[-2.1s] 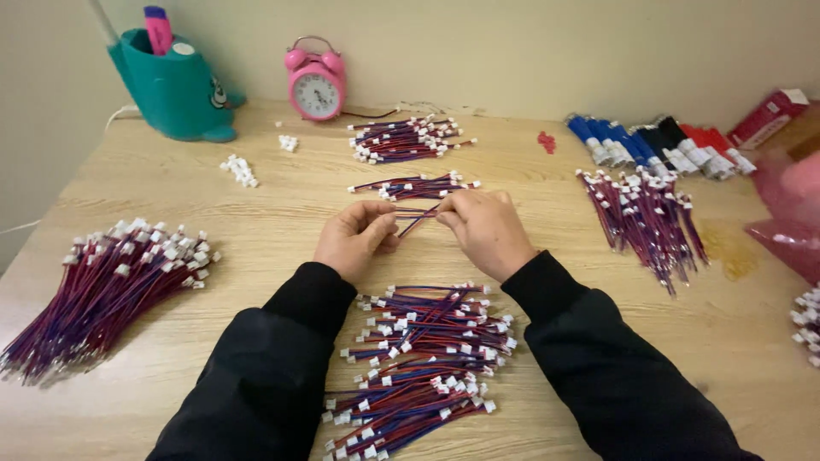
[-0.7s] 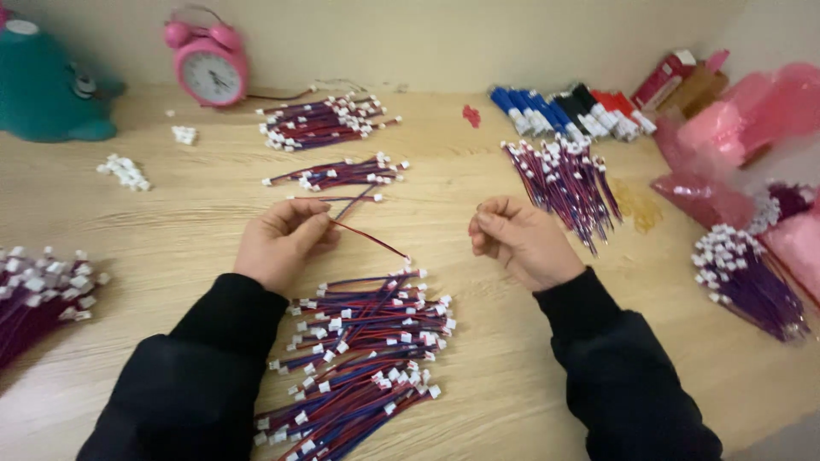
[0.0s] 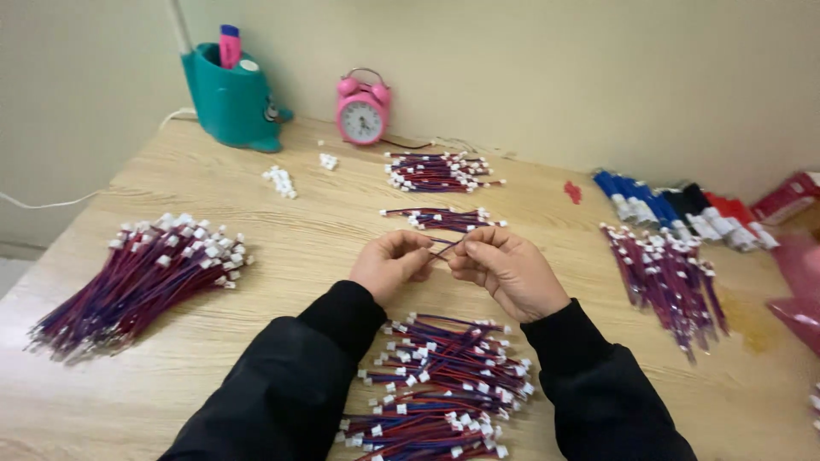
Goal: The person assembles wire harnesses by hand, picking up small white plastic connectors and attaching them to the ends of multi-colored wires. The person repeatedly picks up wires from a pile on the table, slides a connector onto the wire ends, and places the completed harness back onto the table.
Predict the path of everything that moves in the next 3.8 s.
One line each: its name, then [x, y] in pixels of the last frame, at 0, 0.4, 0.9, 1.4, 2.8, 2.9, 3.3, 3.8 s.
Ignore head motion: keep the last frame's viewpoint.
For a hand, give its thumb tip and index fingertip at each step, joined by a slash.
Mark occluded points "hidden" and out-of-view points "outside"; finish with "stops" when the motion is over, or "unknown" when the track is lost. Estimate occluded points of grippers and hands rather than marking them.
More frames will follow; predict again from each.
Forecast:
right hand: [467, 245]/[465, 239] [456, 253]/[455, 244] [443, 259]/[446, 251] [447, 257]/[451, 249] [439, 268]/[443, 256] [439, 268]/[441, 259] [437, 267]/[438, 258] [448, 267]/[443, 258]

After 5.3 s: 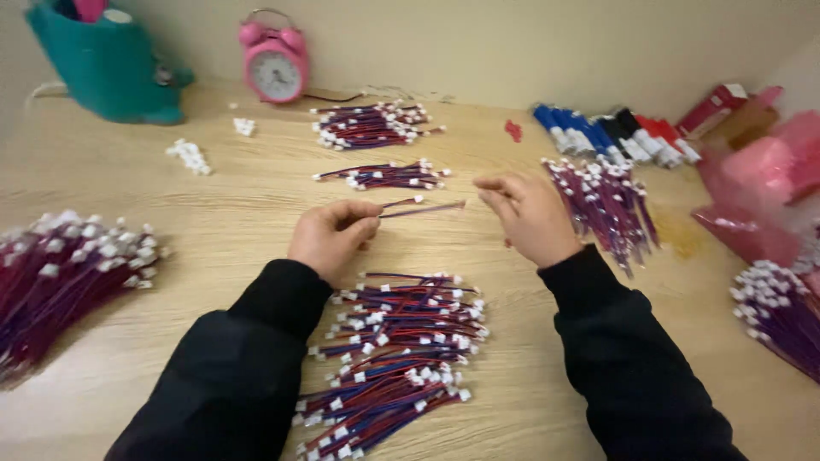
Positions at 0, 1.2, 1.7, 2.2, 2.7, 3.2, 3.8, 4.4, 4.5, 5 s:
red and blue wire harness with white connector: [404, 213] [406, 214] [403, 207] [373, 206] [371, 208] [370, 210] [367, 210] [373, 207] [372, 209] [367, 213]
left hand: [376, 227]/[378, 213] [371, 220]/[371, 211] [366, 218]/[367, 208] [361, 205]/[359, 198] [365, 210]/[359, 195] [367, 213]/[359, 193] [364, 215]/[356, 193] [377, 220]/[377, 195] [375, 220]/[371, 188] [343, 221]/[343, 214]
right hand: [475, 194]/[470, 188] [485, 260]/[488, 252] [480, 235]/[478, 230] [381, 204]/[383, 184] [368, 212]/[370, 201] [367, 216]/[371, 204] [368, 220]/[366, 208] [382, 228]/[371, 215] [382, 223]/[370, 211] [488, 188]/[486, 182]

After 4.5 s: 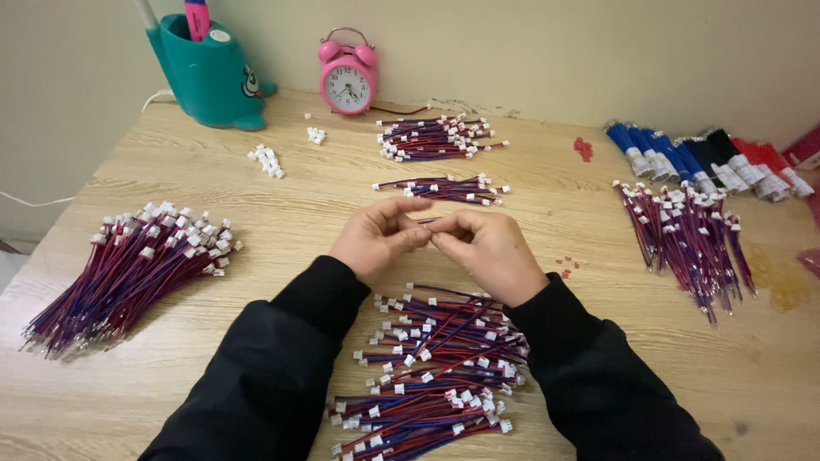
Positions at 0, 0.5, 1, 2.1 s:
red and blue wire harness with white connector: [428, 223] [423, 225] [449, 227] [417, 216]
left hand: [431, 234]/[429, 202] [398, 231]/[400, 224] [417, 228]/[422, 222] [410, 211]/[403, 199]
right hand: [438, 239]/[426, 225] [553, 211]/[551, 205] [560, 261]/[565, 261] [417, 216]/[416, 208]

